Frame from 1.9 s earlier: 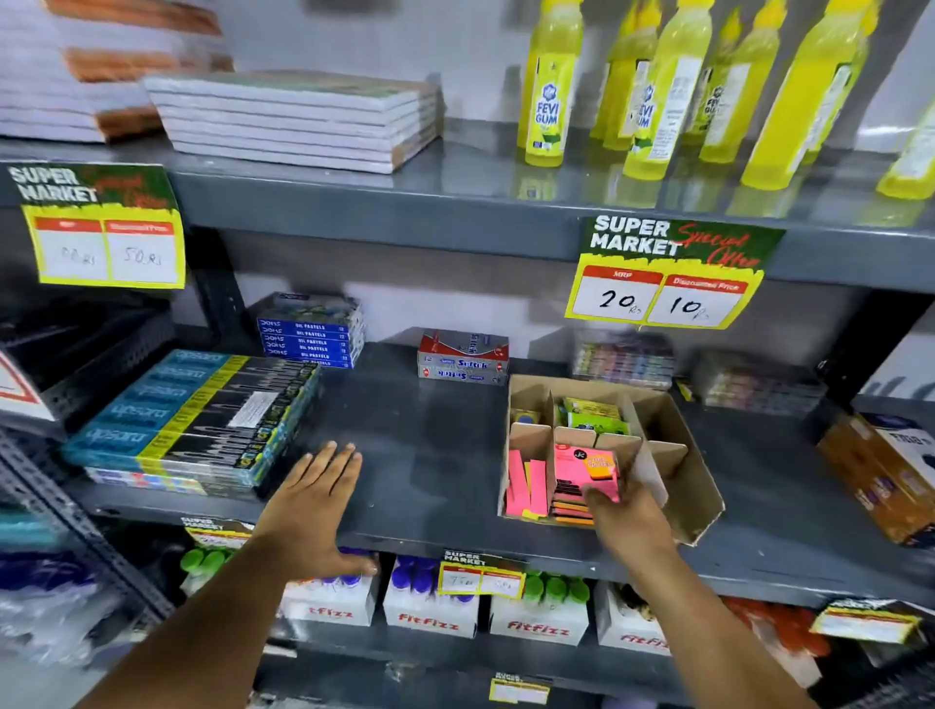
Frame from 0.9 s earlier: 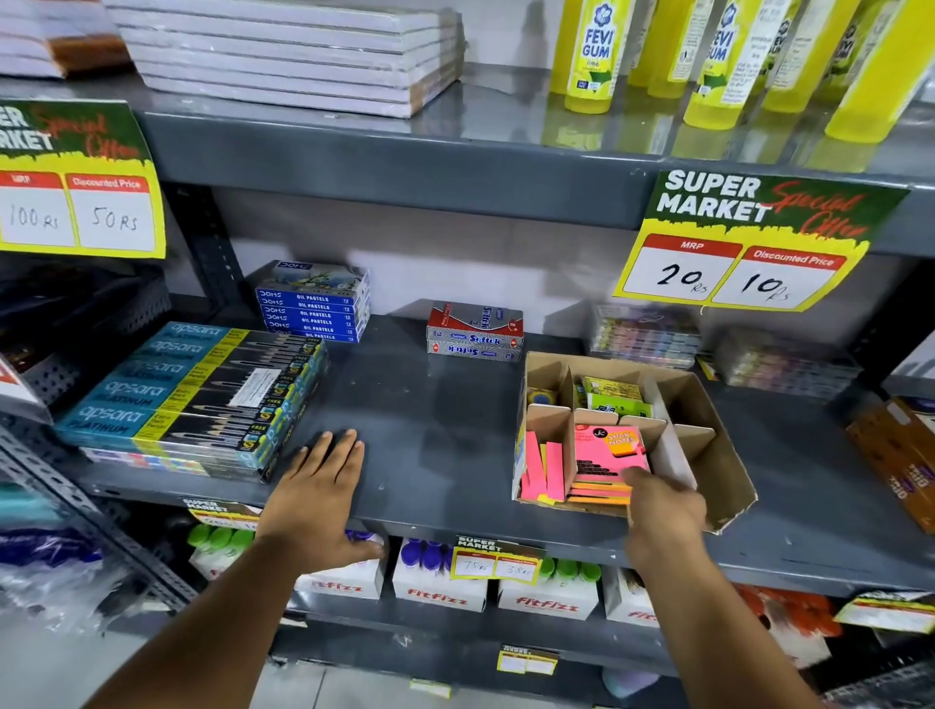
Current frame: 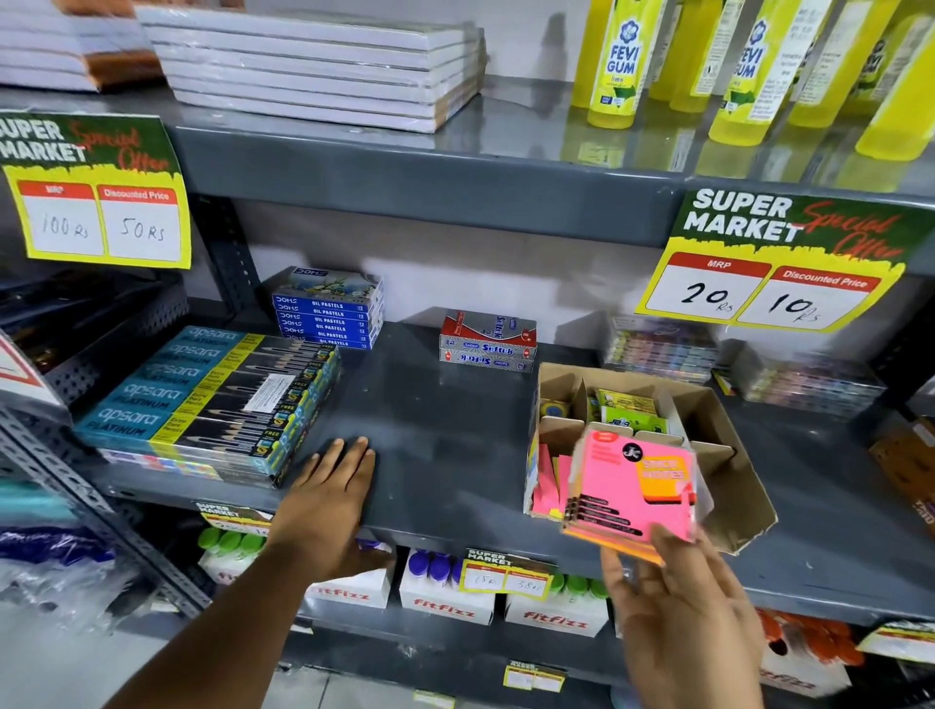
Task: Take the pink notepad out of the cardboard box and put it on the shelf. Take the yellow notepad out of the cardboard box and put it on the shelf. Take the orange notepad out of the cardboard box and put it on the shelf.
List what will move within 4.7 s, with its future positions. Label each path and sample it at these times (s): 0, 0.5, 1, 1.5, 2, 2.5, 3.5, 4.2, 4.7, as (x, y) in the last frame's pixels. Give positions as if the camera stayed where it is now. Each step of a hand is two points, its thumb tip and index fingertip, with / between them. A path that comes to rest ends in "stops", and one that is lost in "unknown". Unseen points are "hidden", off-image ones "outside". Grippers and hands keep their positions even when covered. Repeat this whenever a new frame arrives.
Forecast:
pink notepad: (631, 490) (479, 491) (487, 483) (472, 484) (448, 457) (389, 484) (399, 486) stops
yellow notepad: hidden hidden hidden hidden (481, 509) (481, 509) (401, 404) (386, 411) (386, 411)
orange notepad: hidden hidden hidden hidden hidden hidden (489, 496) (470, 488) (465, 408)
left hand: (396, 553)/(368, 444) (381, 537)/(368, 439) (389, 535)/(368, 438) (378, 532)/(359, 434) stops
right hand: (639, 525)/(655, 502) (484, 509)/(503, 506) (499, 496)/(527, 504) (463, 491)/(462, 412) (443, 487)/(437, 400) (385, 508)/(390, 420) (415, 437)/(420, 372) (481, 525)/(453, 432) (491, 441)/(480, 389)

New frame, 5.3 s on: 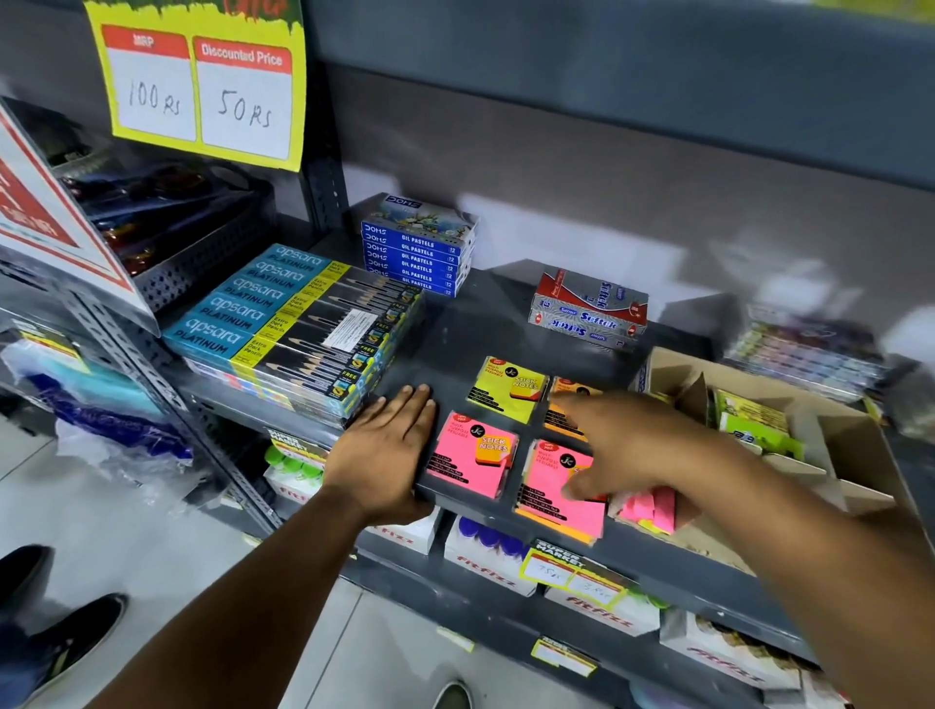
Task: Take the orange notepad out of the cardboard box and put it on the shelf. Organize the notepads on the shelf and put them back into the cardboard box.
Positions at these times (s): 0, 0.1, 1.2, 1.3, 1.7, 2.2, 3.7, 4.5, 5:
pink notepad: (560, 490) (557, 485) (468, 450) stops
yellow notepad: hidden hidden (558, 507) (558, 507) (549, 486) (510, 378) (494, 389) stops
orange notepad: hidden hidden hidden hidden hidden (564, 490) (559, 434) (571, 409) (569, 411)
right hand: (561, 493)/(550, 400) (556, 519)/(542, 413) (469, 465)/(478, 354) (494, 467)/(504, 355) (544, 521)/(545, 411) (509, 408)/(519, 321) (559, 471)/(556, 386) (574, 449)/(570, 382) (574, 451)/(568, 390)

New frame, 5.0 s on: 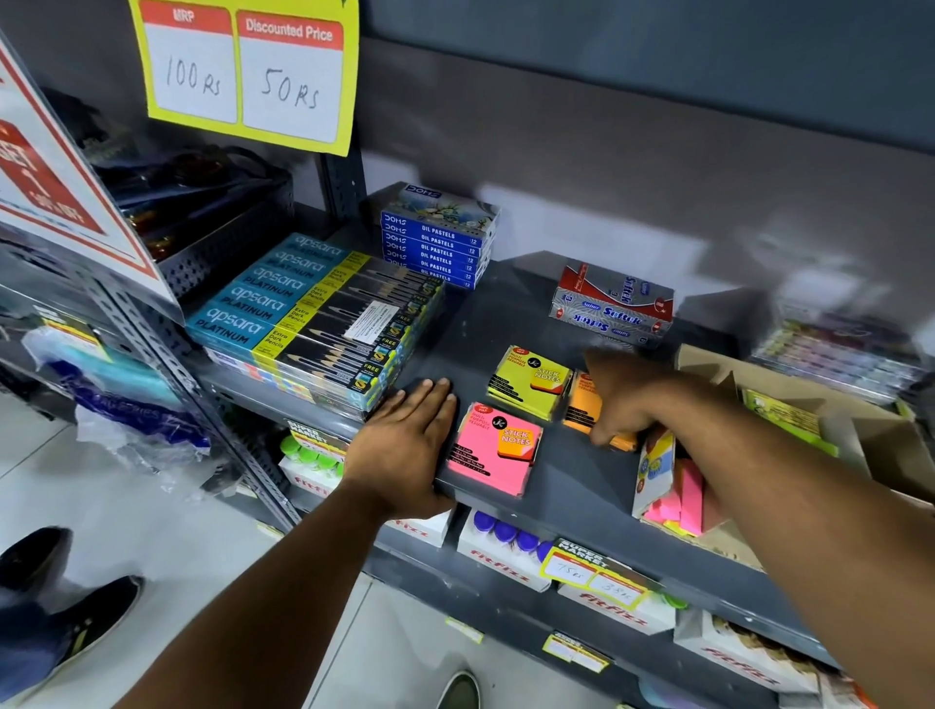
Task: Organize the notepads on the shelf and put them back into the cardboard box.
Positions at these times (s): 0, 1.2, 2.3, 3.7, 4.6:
pink notepad: (494, 449) (494, 449) (482, 481) (779, 526) hidden
yellow notepad: (529, 382) (529, 382) (462, 468) hidden hidden
orange notepad: (592, 408) (513, 371) (471, 435) (893, 531) (792, 543)
right hand: (597, 449)/(590, 387) (516, 416)/(521, 361) (475, 490)/(482, 360) (809, 568)/(824, 423) (749, 576)/(754, 465)

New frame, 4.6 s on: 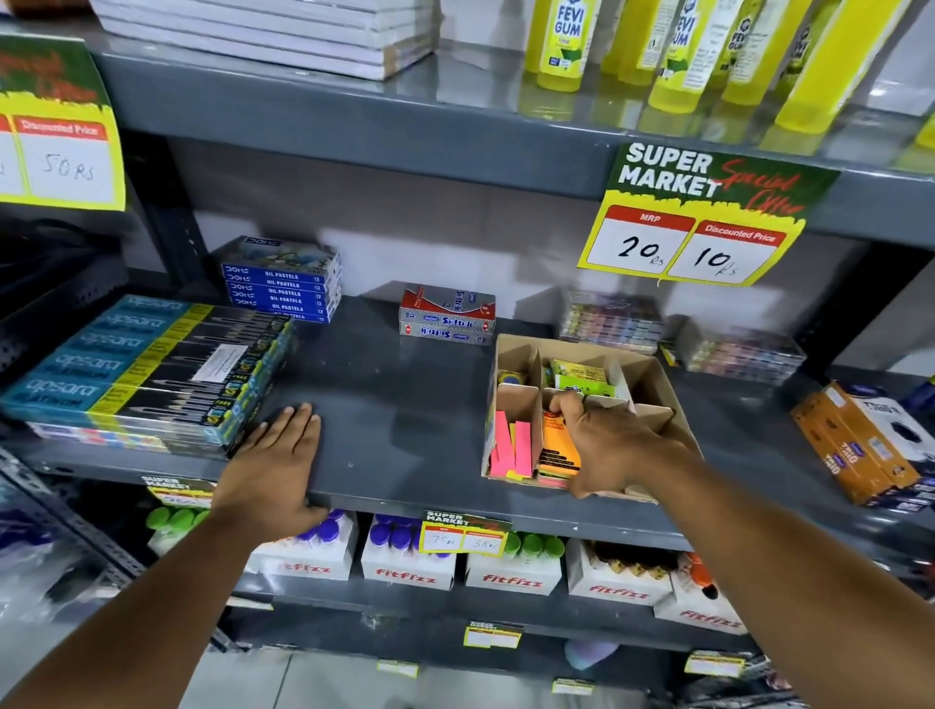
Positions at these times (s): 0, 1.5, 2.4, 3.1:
right hand: (570, 496)/(558, 411) (590, 419)/(591, 420) (555, 477)/(548, 375) (555, 437)/(588, 385)

